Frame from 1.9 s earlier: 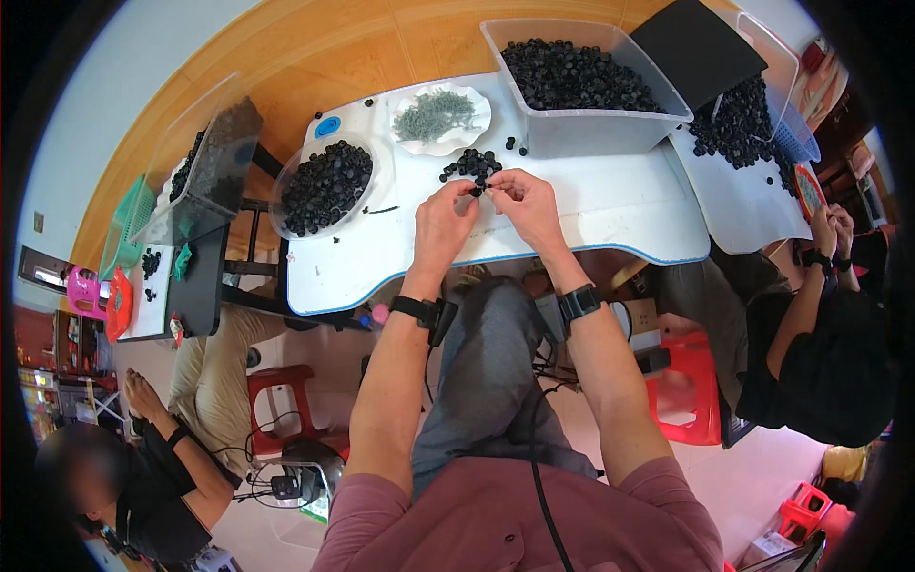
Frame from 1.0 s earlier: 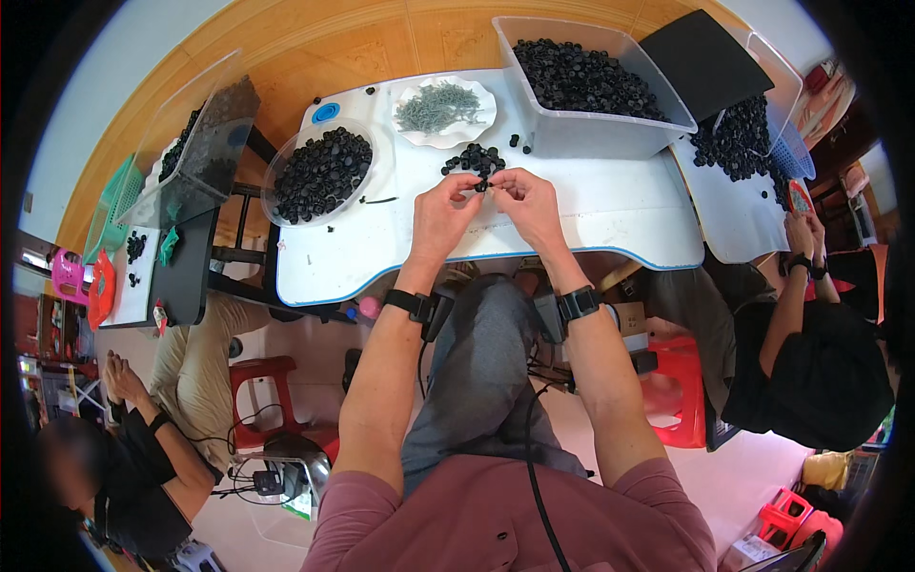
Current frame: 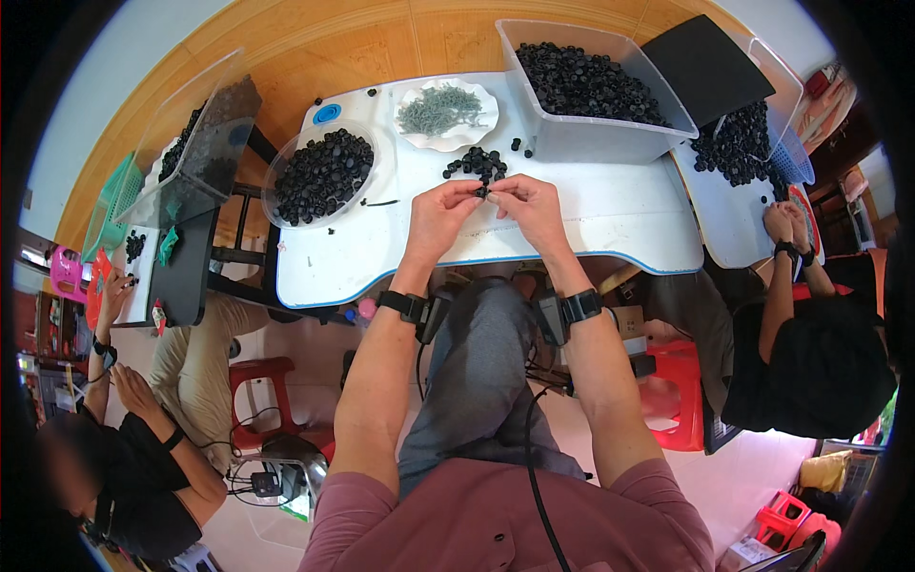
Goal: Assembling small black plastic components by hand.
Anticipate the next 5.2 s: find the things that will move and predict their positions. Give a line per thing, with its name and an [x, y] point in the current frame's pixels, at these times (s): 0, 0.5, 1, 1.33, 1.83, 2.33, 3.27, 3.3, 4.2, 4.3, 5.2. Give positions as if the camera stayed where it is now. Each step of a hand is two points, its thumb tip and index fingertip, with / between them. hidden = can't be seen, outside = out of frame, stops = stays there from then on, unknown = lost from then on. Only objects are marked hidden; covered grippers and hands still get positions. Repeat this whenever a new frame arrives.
right hand: [493, 195]/[490, 189] [489, 190]/[486, 186] [490, 189]/[486, 187] [489, 187]/[485, 187] [485, 189]/[484, 190] [484, 186]/[483, 187] [479, 189]/[478, 193] [479, 188]/[479, 193] [479, 192]/[474, 198] stops

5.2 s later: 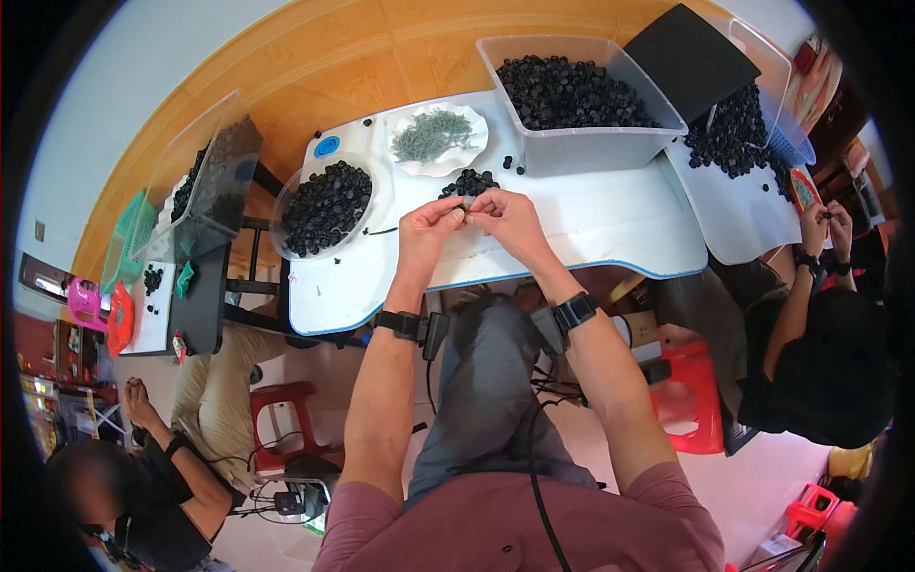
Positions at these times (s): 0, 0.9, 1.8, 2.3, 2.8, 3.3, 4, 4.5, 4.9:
small black plastic wheel assembly: [463, 209] [456, 211] [455, 209] [440, 202] [411, 198] [444, 205] hidden hidden hidden
left hand: [461, 214]/[461, 200] [454, 219]/[453, 202] [454, 213]/[455, 200] [437, 206]/[440, 193] [394, 199]/[408, 188] [437, 211]/[438, 195] [453, 248]/[441, 221] [469, 254]/[451, 225] [478, 278]/[469, 239]
right hand: [471, 217]/[474, 215] [464, 214]/[468, 212] [466, 212]/[467, 210] [475, 204]/[475, 200] [479, 203]/[478, 201] [486, 201]/[485, 199] [485, 198]/[483, 197] [509, 184]/[506, 179] [507, 186]/[503, 183]

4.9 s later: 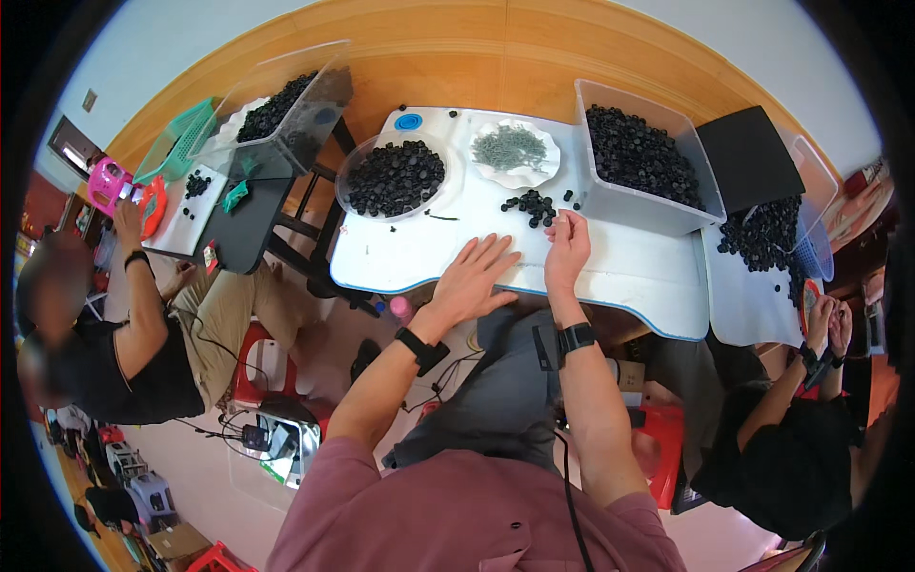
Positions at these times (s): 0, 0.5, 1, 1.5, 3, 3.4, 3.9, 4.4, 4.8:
left hand: [513, 287]/[516, 251] [574, 499]/[605, 480] [392, 505]/[444, 483] [394, 523]/[402, 492] [503, 227]/[490, 234] stops
right hand: [562, 216]/[559, 213] [563, 221]/[561, 217] [556, 224]/[557, 220] [557, 222]/[557, 217] [525, 155]/[521, 154] [528, 157]/[522, 154] [516, 169]/[516, 161] [531, 161]/[526, 155] [533, 169]/[531, 161]

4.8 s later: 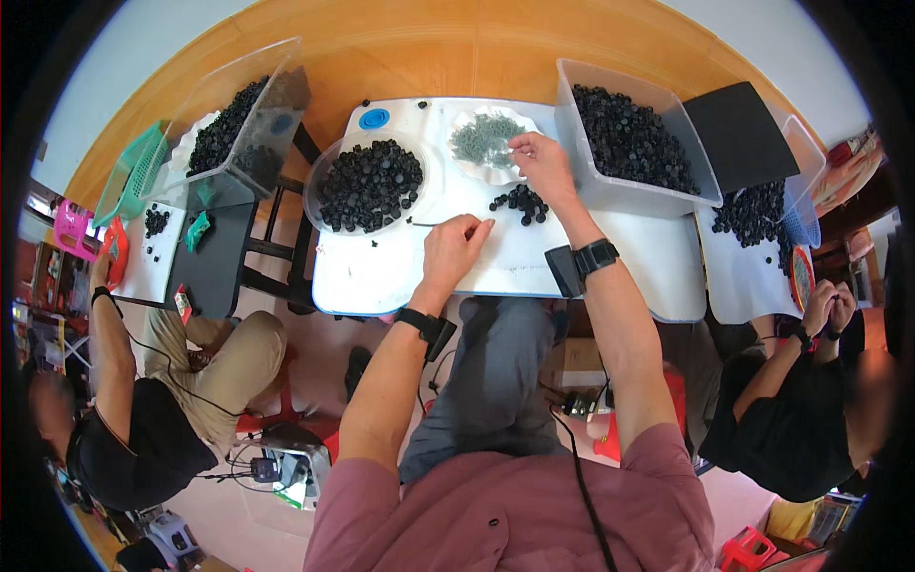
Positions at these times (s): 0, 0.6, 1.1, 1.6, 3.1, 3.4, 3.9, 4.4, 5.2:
small black plastic wheel: hidden [490, 207] [495, 206] [518, 233] [514, 232] [516, 233] [517, 233] [517, 233] [502, 217]
thin metal axle pin: [510, 150] [518, 222] [532, 222] [524, 233] [521, 231] [521, 233] [521, 232] [521, 234] hidden
left hand: [490, 223]/[479, 228] [491, 230]/[488, 215] [498, 216]/[491, 205] [520, 240]/[519, 226] [514, 238]/[513, 225] [515, 239]/[514, 226] [515, 239]/[517, 226] [513, 239]/[515, 228] [502, 223]/[503, 213]
right hand: [516, 158]/[513, 149] [525, 237]/[523, 224] [538, 231]/[535, 222] [531, 232]/[528, 225] [528, 235]/[527, 229] [529, 236]/[525, 231] [528, 236]/[526, 231] [526, 235]/[524, 233] [540, 206]/[545, 197]

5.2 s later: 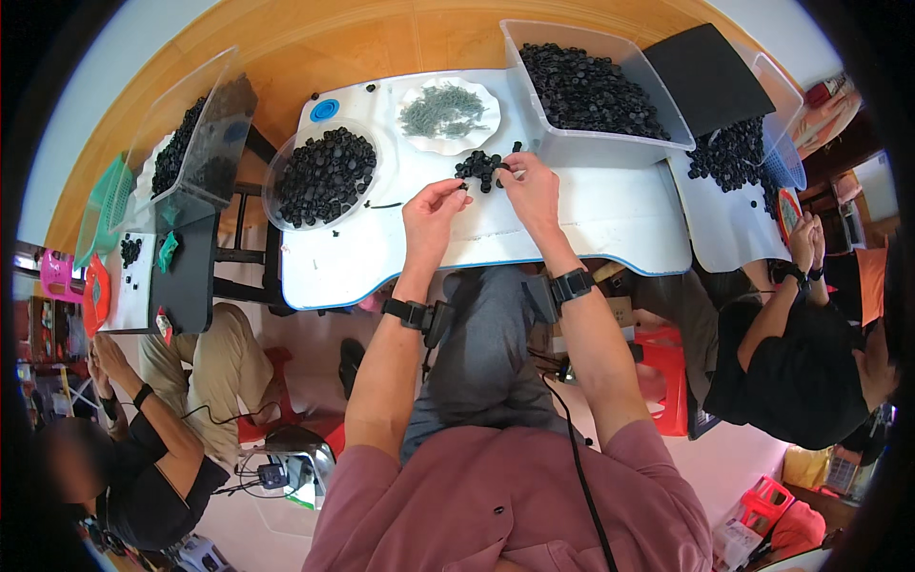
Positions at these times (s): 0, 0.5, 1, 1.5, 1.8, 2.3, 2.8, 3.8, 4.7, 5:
small black plastic wheel: [505, 167] [509, 170] [487, 186] [481, 189] [474, 196] [469, 189] [484, 188] [499, 196] [480, 193] [473, 195]
right hand: [503, 171]/[507, 162] [518, 173]/[505, 162] [495, 190]/[487, 178] [489, 183]/[483, 185] [478, 186]/[478, 192] [471, 194]/[471, 191] [487, 185]/[489, 181] [502, 200]/[501, 191] [485, 197]/[484, 183] [481, 199]/[478, 184]

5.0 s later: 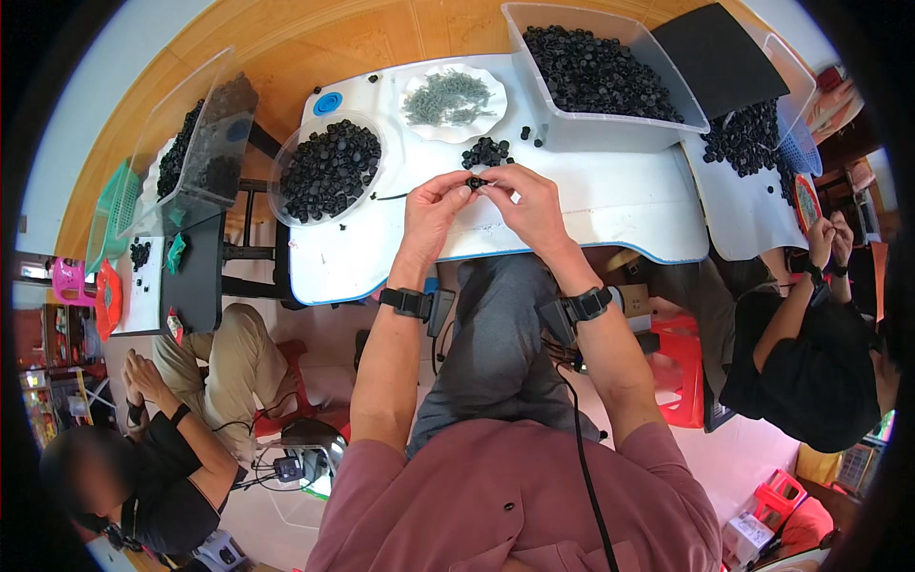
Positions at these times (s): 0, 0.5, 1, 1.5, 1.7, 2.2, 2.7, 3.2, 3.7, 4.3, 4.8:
left hand: [466, 190]/[469, 173] [468, 192]/[471, 174] [474, 192]/[475, 177] [476, 191]/[480, 177] [478, 191]/[481, 176] [480, 192]/[484, 179] [479, 190]/[483, 178] [482, 194]/[483, 180] [482, 192]/[482, 180] [476, 188]/[470, 171] [392, 186]/[388, 174]

